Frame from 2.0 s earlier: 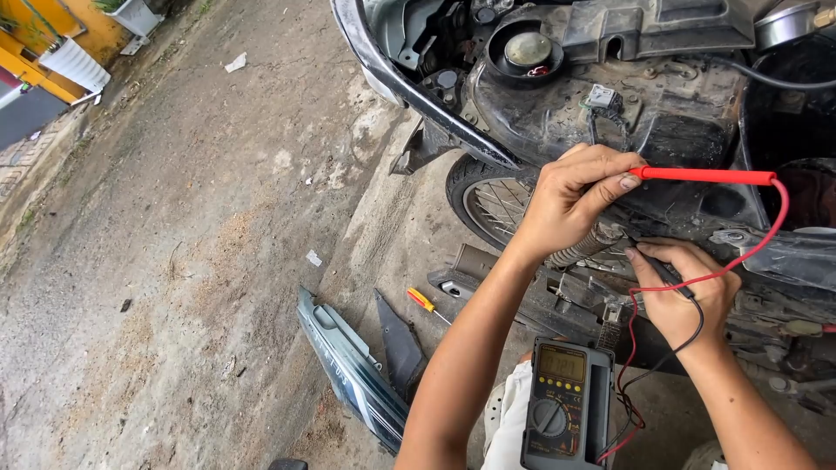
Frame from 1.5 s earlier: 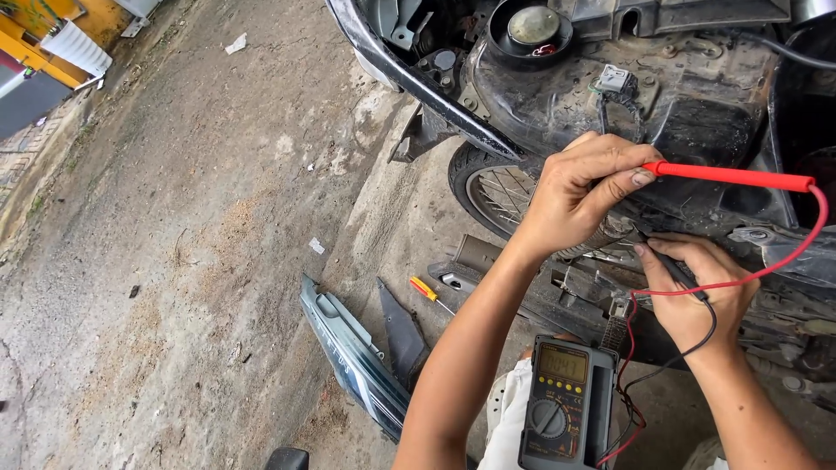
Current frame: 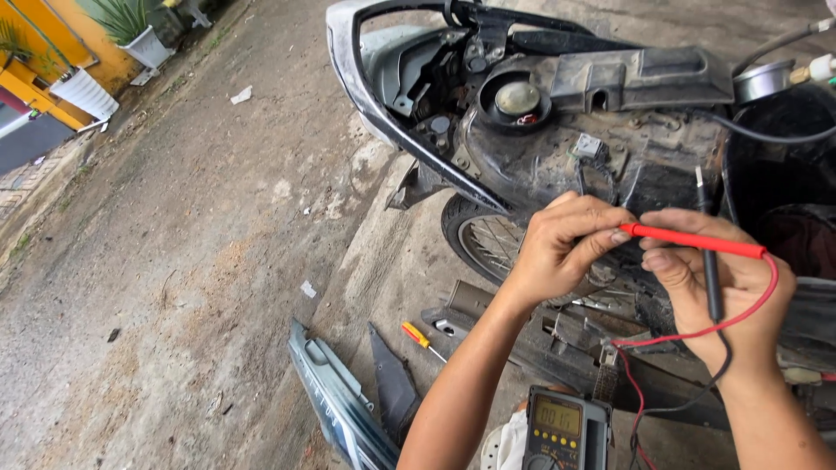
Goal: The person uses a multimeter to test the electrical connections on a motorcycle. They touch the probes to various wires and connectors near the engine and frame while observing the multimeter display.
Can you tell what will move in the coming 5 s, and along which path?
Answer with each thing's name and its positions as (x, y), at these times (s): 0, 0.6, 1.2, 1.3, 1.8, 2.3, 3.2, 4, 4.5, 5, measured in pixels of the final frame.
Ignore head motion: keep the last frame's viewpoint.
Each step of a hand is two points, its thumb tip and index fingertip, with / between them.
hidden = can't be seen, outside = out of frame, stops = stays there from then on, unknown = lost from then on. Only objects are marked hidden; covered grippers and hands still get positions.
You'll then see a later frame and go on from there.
red multimeter probe: (691, 240) (725, 264) (765, 245) (765, 244) (754, 254) (724, 272) (685, 296) (689, 298) (697, 298) (709, 271)
black multimeter probe: (711, 268) (728, 264) (771, 254) (768, 254) (755, 256) (727, 268) (699, 290) (700, 290) (709, 293) (722, 280)
black plug connector on cable: hidden (583, 233) (537, 190) (540, 188) (623, 230) (622, 229) (626, 228) (624, 230) (621, 229) (617, 224)
left hand: (623, 236)/(633, 225) (608, 237)/(627, 214) (537, 193)/(562, 187) (538, 190)/(566, 188) (628, 229)/(634, 206) (626, 231)/(633, 206) (624, 234)/(636, 204) (619, 235)/(635, 208) (623, 242)/(630, 204) (610, 228)/(647, 220)
right hand: (651, 248)/(670, 220) (683, 256)/(697, 248) (723, 236)/(740, 233) (722, 235)/(738, 232) (710, 246)/(723, 239) (683, 263)/(691, 257) (656, 266)/(664, 268) (657, 275)/(669, 277) (663, 276)/(682, 275) (678, 253)/(700, 257)

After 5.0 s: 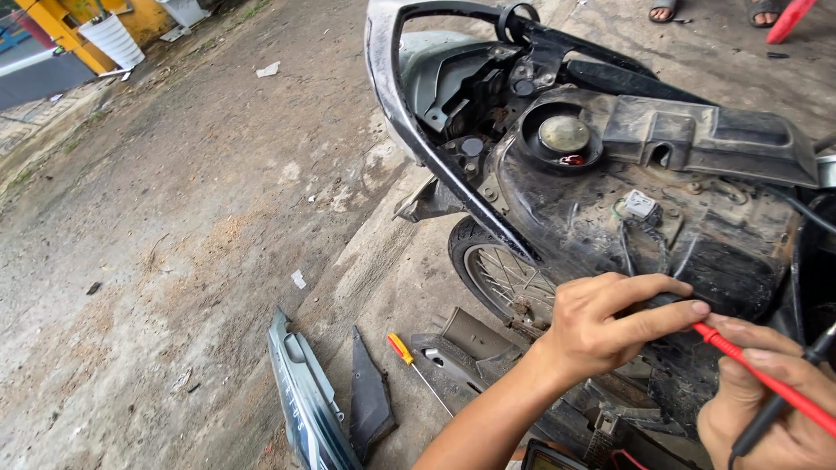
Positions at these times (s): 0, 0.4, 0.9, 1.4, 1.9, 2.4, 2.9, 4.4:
red multimeter probe: (765, 379) (782, 371) (773, 353) (751, 273) (741, 288) (721, 293) (726, 297) outside
black multimeter probe: (781, 394) (788, 386) (785, 380) (789, 420) (705, 421) (687, 406) (686, 404) outside
black plug connector on cable: (664, 302) (671, 302) hidden hidden hidden hidden hidden (575, 288)
left hand: (655, 305)/(702, 305) (691, 320)/(711, 306) (689, 326)/(708, 306) (658, 286)/(667, 269) (670, 299)/(678, 278) (670, 302)/(682, 286) (669, 304)/(682, 286) outside
right hand: (729, 348)/(756, 359) (735, 341)/(756, 349) (733, 331)/(755, 338) (739, 371)/(732, 340) (658, 374)/(666, 382) (655, 362)/(659, 372) (652, 362)/(656, 372) outside

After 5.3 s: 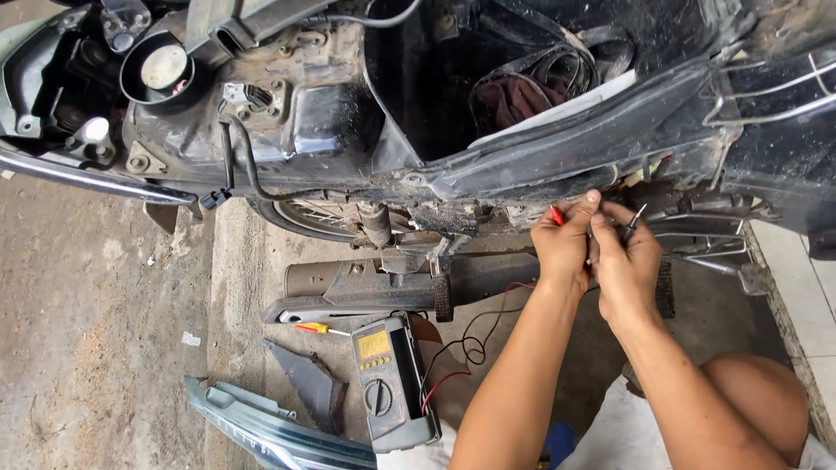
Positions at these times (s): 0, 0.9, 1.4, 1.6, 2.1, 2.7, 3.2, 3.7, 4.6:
red multimeter probe: (556, 215) (556, 230) (550, 238) (543, 251) (554, 262) (545, 249) (594, 270) (598, 268) (589, 261)
black multimeter probe: (631, 228) (638, 206) (643, 206) (644, 204) (647, 224) (603, 262) (653, 294) (650, 293) (631, 286)
thin wire with small connector: (588, 217) (581, 206) (585, 208) (581, 211) (573, 215) (570, 224) stops
left hand: (587, 201)/(580, 200) (582, 212)/(575, 224) (578, 221)/(571, 236) (572, 232)/(570, 242) (578, 240)/(567, 237) (580, 231)/(575, 230) (565, 221)/(570, 225) (565, 221)/(570, 222) (567, 227)/(574, 229)
right hand: (598, 214)/(595, 205) (593, 198)/(589, 199) (599, 196)/(594, 203) (599, 192)/(595, 199) (609, 223)/(605, 211) (580, 280)/(584, 265) (615, 300)/(608, 287) (618, 299)/(610, 289) (606, 291)/(607, 286)

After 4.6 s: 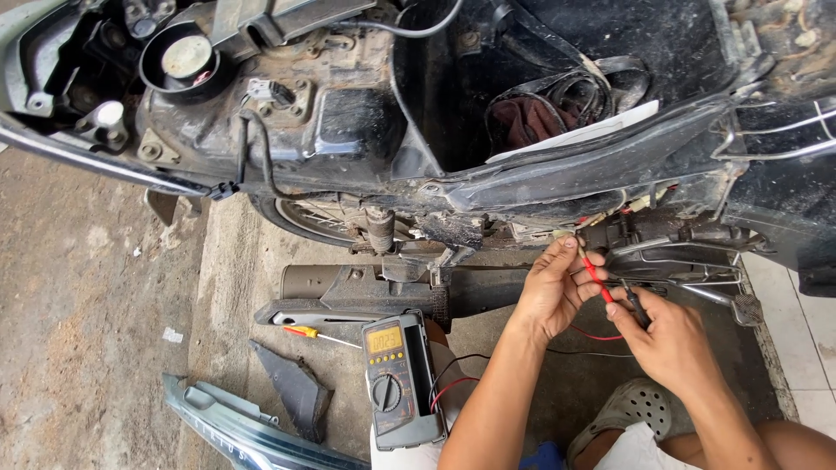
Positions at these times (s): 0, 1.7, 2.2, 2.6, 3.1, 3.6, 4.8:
red multimeter probe: (596, 279) hidden hidden (613, 287) (608, 294) stops

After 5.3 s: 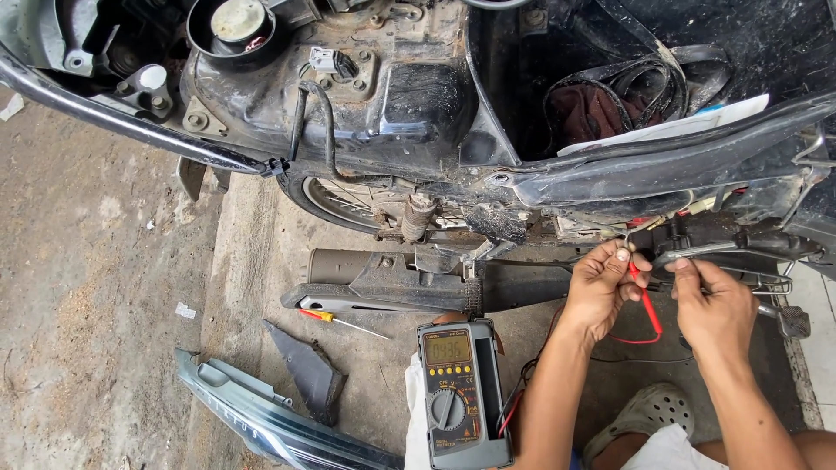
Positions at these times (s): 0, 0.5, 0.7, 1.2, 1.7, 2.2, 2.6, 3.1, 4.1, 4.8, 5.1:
red multimeter probe: (647, 298) (647, 297) (654, 294) (646, 301) (643, 293) (678, 303) (726, 260) (704, 227) (711, 228) (714, 229) (715, 233)
black multimeter probe: hidden hidden hidden hidden (678, 315) (700, 324) (713, 262) (694, 230) (700, 229) (703, 232) (701, 236)
thin wire with small connector: (627, 239) (619, 234) (633, 234) (623, 236) (628, 241) (630, 242) (634, 243) (641, 231) (647, 229) stops
left hand: (626, 252)/(633, 252) (631, 253)/(636, 249) (624, 249)/(629, 245) (631, 254)/(637, 252) (624, 255)/(632, 252) (635, 258)/(636, 246) (645, 258)/(630, 257) (645, 255)/(651, 237) (642, 241)/(629, 238) (644, 242)/(632, 241) (647, 240)/(636, 241)
right hand: (682, 265)/(666, 271) (683, 258)/(671, 262) (650, 263)/(652, 244) (686, 261)/(673, 268) (642, 317)/(657, 289) (666, 326)/(677, 313) (682, 246)/(683, 253) (664, 218)/(661, 234) (665, 220)/(660, 228) stops

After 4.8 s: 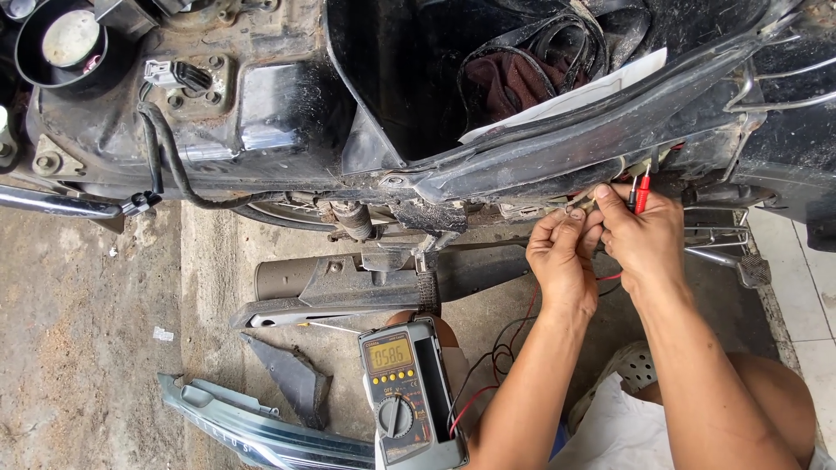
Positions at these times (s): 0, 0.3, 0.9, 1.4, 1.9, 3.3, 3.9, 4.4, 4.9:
red multimeter probe: (643, 195) (644, 199) (648, 196) (652, 194) (650, 205) (653, 195) (309, 308) hidden hidden
left hand: (580, 215)/(568, 214) (581, 212)/(571, 215) (585, 213)/(575, 219) (585, 217)/(587, 215) (590, 217)/(590, 218) (586, 231)/(580, 244) (365, 357)/(365, 281) unknown
right hand: (597, 188)/(592, 192) (594, 187)/(592, 195) (607, 187)/(605, 202) (605, 196)/(608, 193) (604, 196)/(600, 203) (614, 188)/(611, 212) (283, 344)/(260, 309) (29, 68)/(64, 53) (95, 88)/(117, 7)

